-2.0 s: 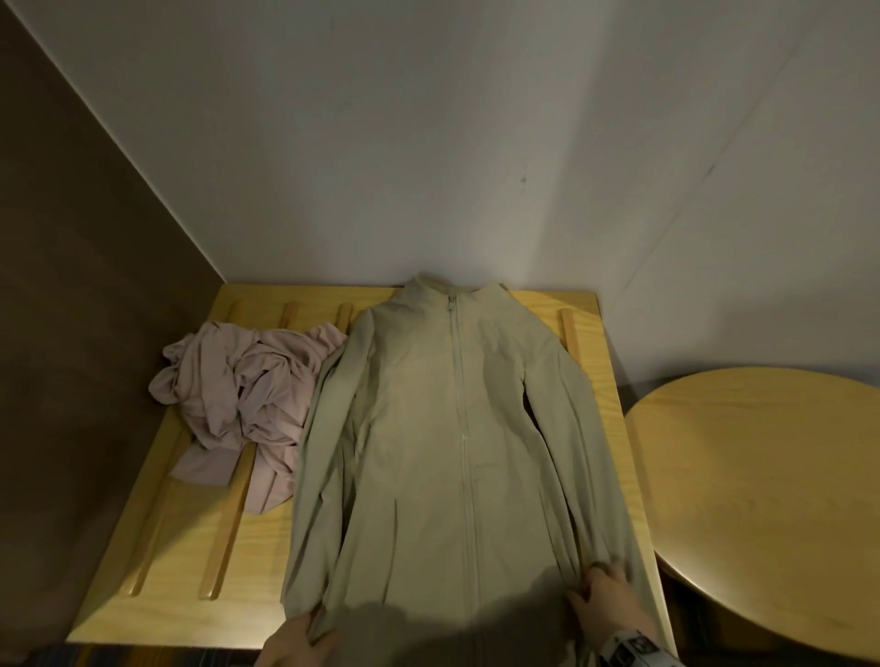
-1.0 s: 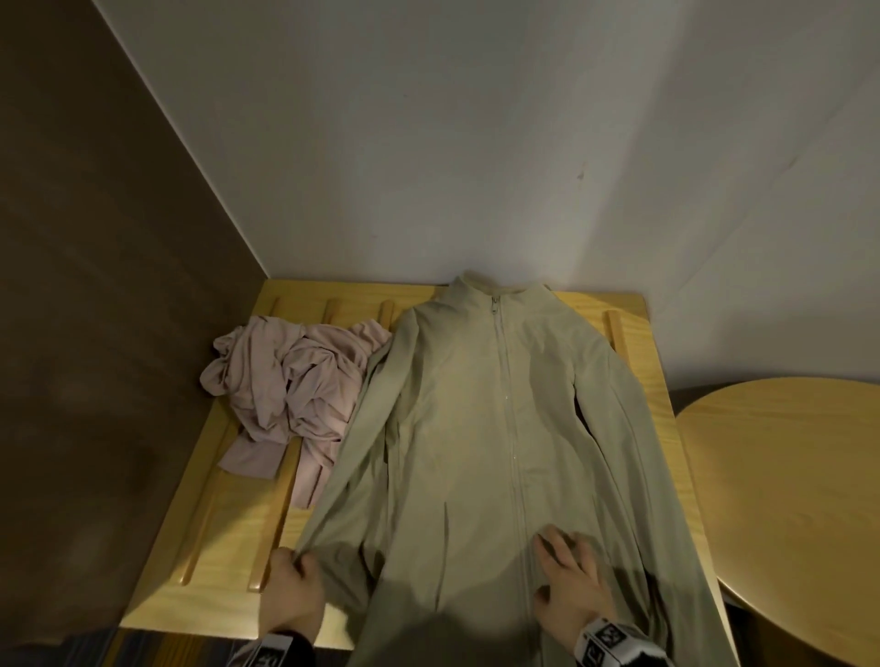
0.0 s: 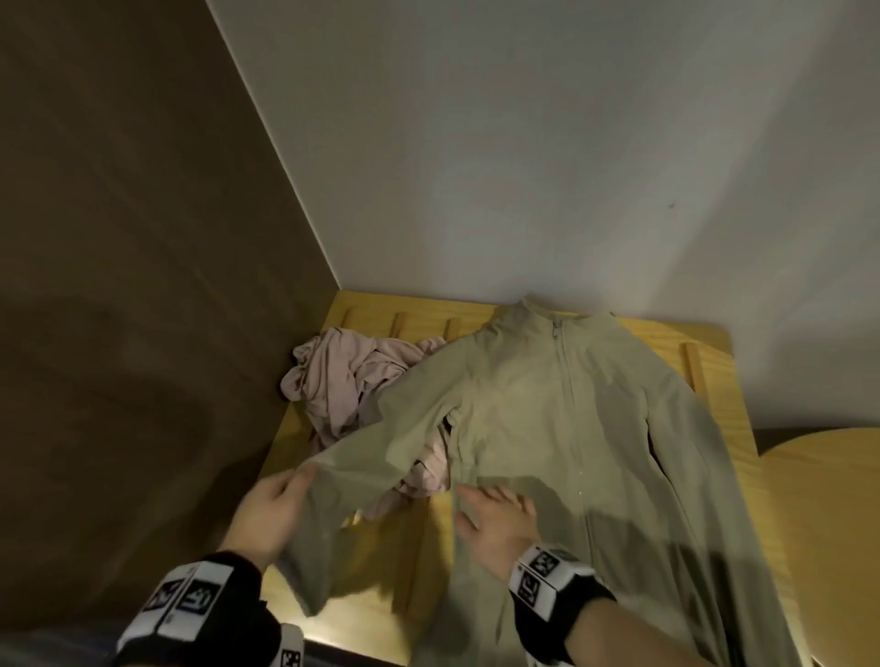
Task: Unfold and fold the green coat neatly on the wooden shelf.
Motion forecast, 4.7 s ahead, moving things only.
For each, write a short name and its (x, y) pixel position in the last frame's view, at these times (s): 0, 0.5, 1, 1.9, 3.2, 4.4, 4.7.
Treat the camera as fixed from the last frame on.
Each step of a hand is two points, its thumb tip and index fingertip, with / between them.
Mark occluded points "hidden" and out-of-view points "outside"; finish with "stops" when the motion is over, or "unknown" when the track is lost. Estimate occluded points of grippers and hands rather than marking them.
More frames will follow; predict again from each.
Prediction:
left hand: (313, 462)/(321, 473) (330, 473)/(335, 489) (328, 467)/(324, 477) (337, 493)/(322, 462) (548, 589)/(567, 531) (646, 520)/(632, 487) (677, 507)/(676, 467)
right hand: (453, 508)/(447, 481) (330, 532)/(361, 539) (347, 516)/(364, 524) (331, 508)/(336, 469) (706, 554)/(739, 517) outside outside/(872, 484)

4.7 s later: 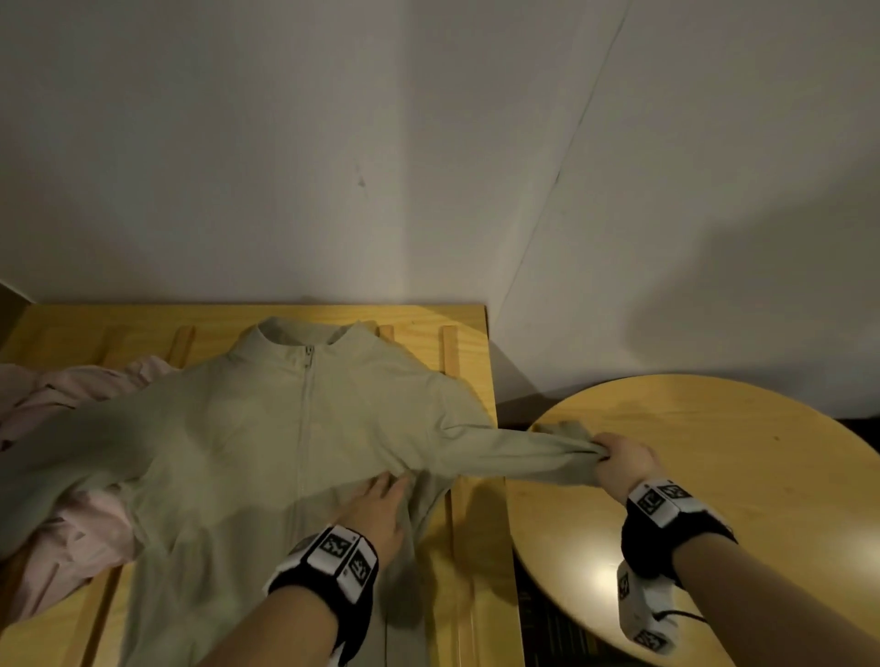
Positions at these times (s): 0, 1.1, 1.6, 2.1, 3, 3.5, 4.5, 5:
green zip-up coat: (291, 502) (305, 496) (304, 497) (310, 485) (308, 475) (299, 476) (318, 518) (297, 522)
left hand: (399, 516)/(412, 466) (425, 523)/(416, 489) (420, 508)/(408, 497) (478, 434)/(533, 399) (482, 384)/(481, 385) (460, 384)/(455, 378) (554, 531)/(511, 485) (304, 441)/(324, 423)
right hand: (608, 461)/(583, 448) (596, 431)/(597, 451) (587, 444)/(583, 459) (583, 436)/(574, 445) (611, 510)/(614, 513) (674, 519)/(689, 552) (509, 492)/(500, 429) (420, 444)/(399, 439)

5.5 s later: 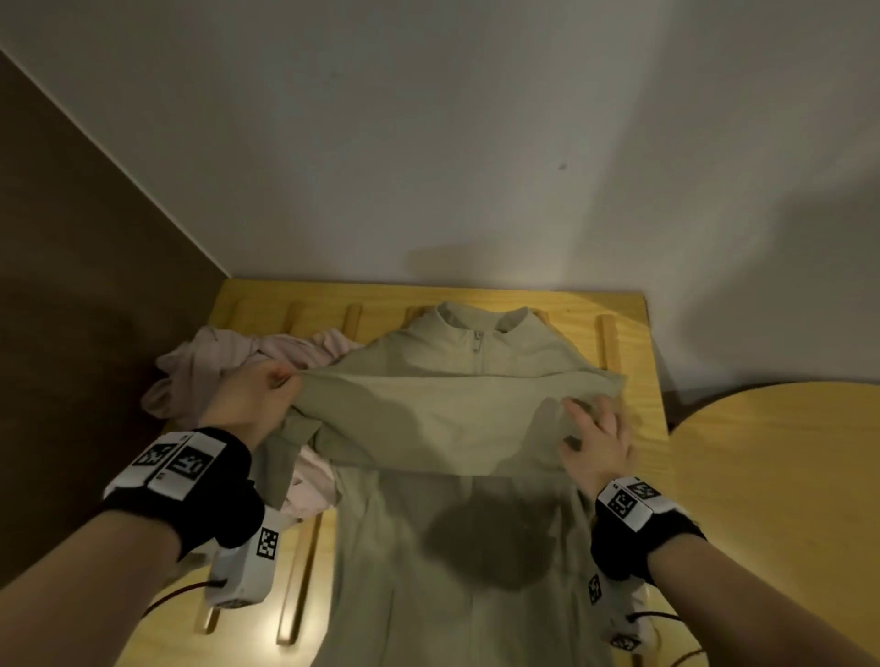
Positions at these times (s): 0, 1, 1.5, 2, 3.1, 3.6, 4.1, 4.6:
green zip-up coat: (467, 488) (463, 479) (541, 485) (535, 494) (530, 490) (527, 462) (529, 466) (526, 477)
left hand: (295, 376)/(292, 392) (284, 399)/(272, 397) (351, 393)/(340, 404) (327, 420)/(317, 419) (412, 381)/(396, 375) (418, 341)/(404, 331) (404, 384)/(366, 396) (348, 414)/(329, 424)
right hand: (567, 441)/(564, 398) (587, 431)/(593, 439) (680, 433)/(683, 427) (624, 447)/(653, 414) (633, 405)/(642, 396) (653, 385)/(649, 392) (624, 406)/(667, 398) (615, 462)/(676, 400)

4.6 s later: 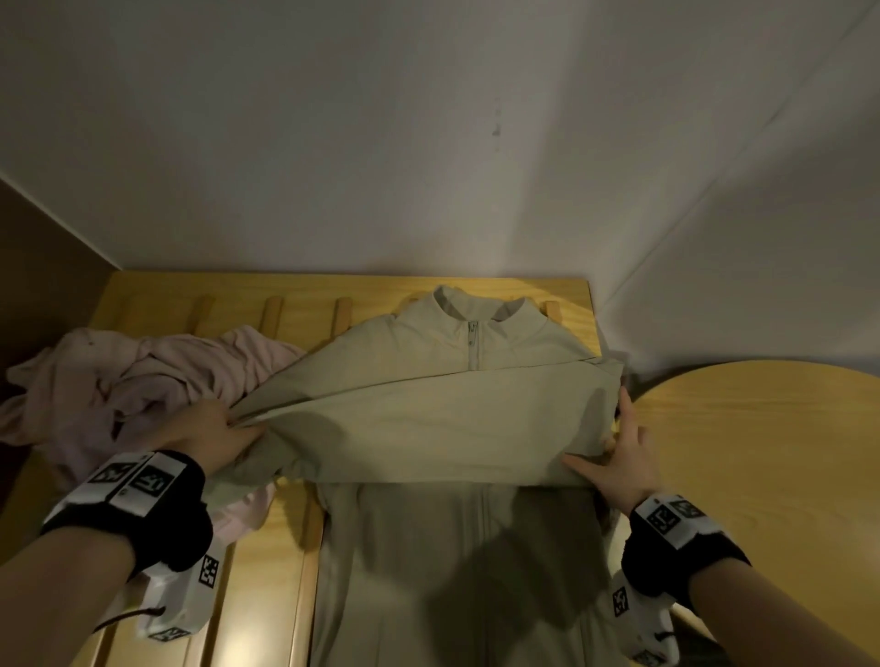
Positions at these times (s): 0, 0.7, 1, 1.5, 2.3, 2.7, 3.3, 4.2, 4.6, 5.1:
green zip-up coat: (470, 481) (464, 483) (464, 481) (462, 482) (464, 485) (454, 488) (463, 491) (448, 499) (450, 494) (452, 491)
left hand: (263, 424)/(242, 438) (303, 400)/(309, 376) (330, 429)/(338, 379) (336, 441)/(320, 439) (316, 461)/(282, 426) (265, 444)/(251, 458) (150, 484)/(123, 475) (228, 462)/(243, 441) (293, 476)/(290, 476) (309, 430)/(302, 401)
right hand: (563, 457)/(621, 387) (331, 489)/(340, 417) (326, 489)/(379, 400) (445, 432)/(441, 442) (466, 447)/(479, 454) (450, 456)/(455, 425) (369, 466)/(367, 431) (284, 486)/(274, 467) (351, 482)/(324, 479) (346, 480)/(357, 492)

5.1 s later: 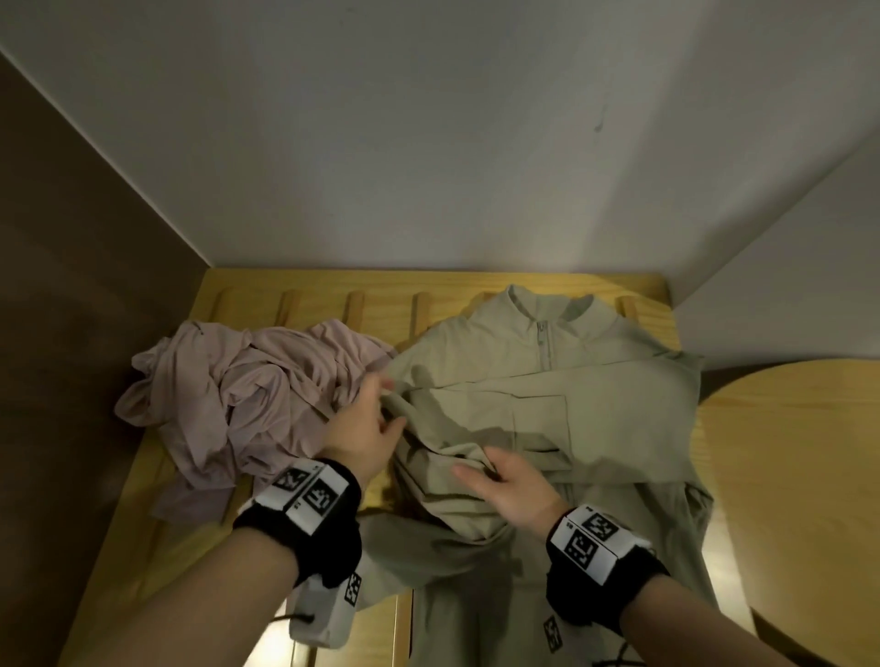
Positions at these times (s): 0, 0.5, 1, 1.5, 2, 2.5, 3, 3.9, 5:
left hand: (407, 417)/(398, 389) (406, 353)/(401, 359) (440, 359)/(414, 374) (433, 332)/(408, 356) (425, 360)/(416, 348) (414, 350)/(407, 339) (434, 390)/(397, 392) (414, 442)/(409, 426) (582, 458)/(581, 418)
right hand: (447, 465)/(460, 477) (538, 472)/(534, 477) (670, 459)/(645, 450) (748, 446)/(729, 458) (724, 410)/(739, 452) (746, 443)/(747, 424) (742, 430)/(734, 445) (721, 437)/(740, 436) (786, 416)/(787, 433)

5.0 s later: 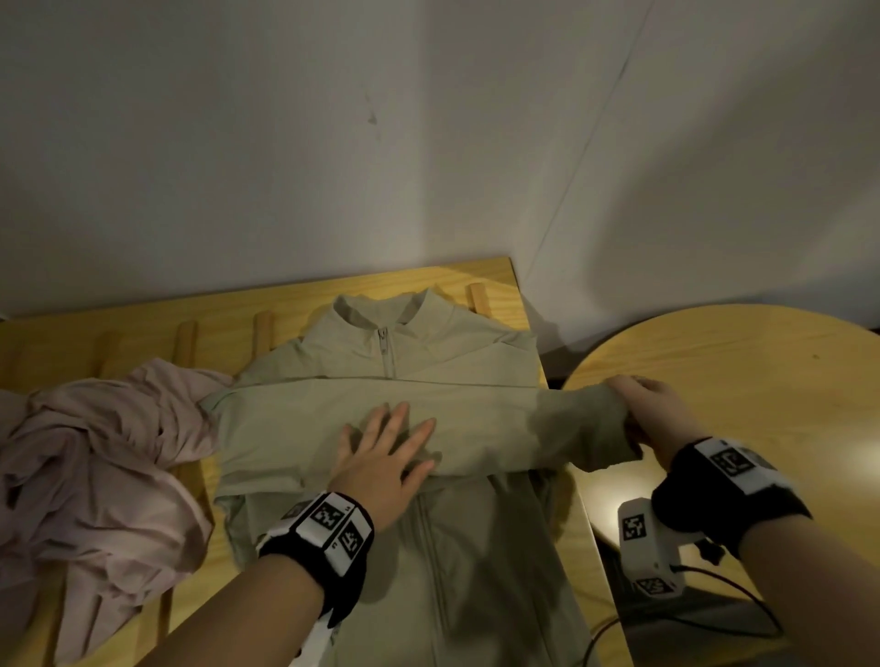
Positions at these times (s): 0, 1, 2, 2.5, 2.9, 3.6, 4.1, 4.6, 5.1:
green zip-up coat: (399, 481) (400, 486) (393, 475) (400, 471) (396, 472) (384, 477) (401, 468) (399, 449) (401, 475)
left hand: (431, 458)/(432, 416) (409, 457)/(404, 436) (331, 379)/(318, 351) (253, 416)/(210, 385) (268, 475)/(236, 487) (240, 467)/(201, 441) (314, 351)/(303, 308) (326, 346)/(329, 328) (317, 427)/(337, 401)
right hand: (606, 380)/(605, 397) (483, 426)/(493, 373) (463, 379)/(492, 323) (485, 357)/(499, 315) (361, 381)/(353, 371) (324, 383)/(316, 349) (455, 329)/(457, 292) (449, 328)/(451, 316) (475, 383)/(452, 371)

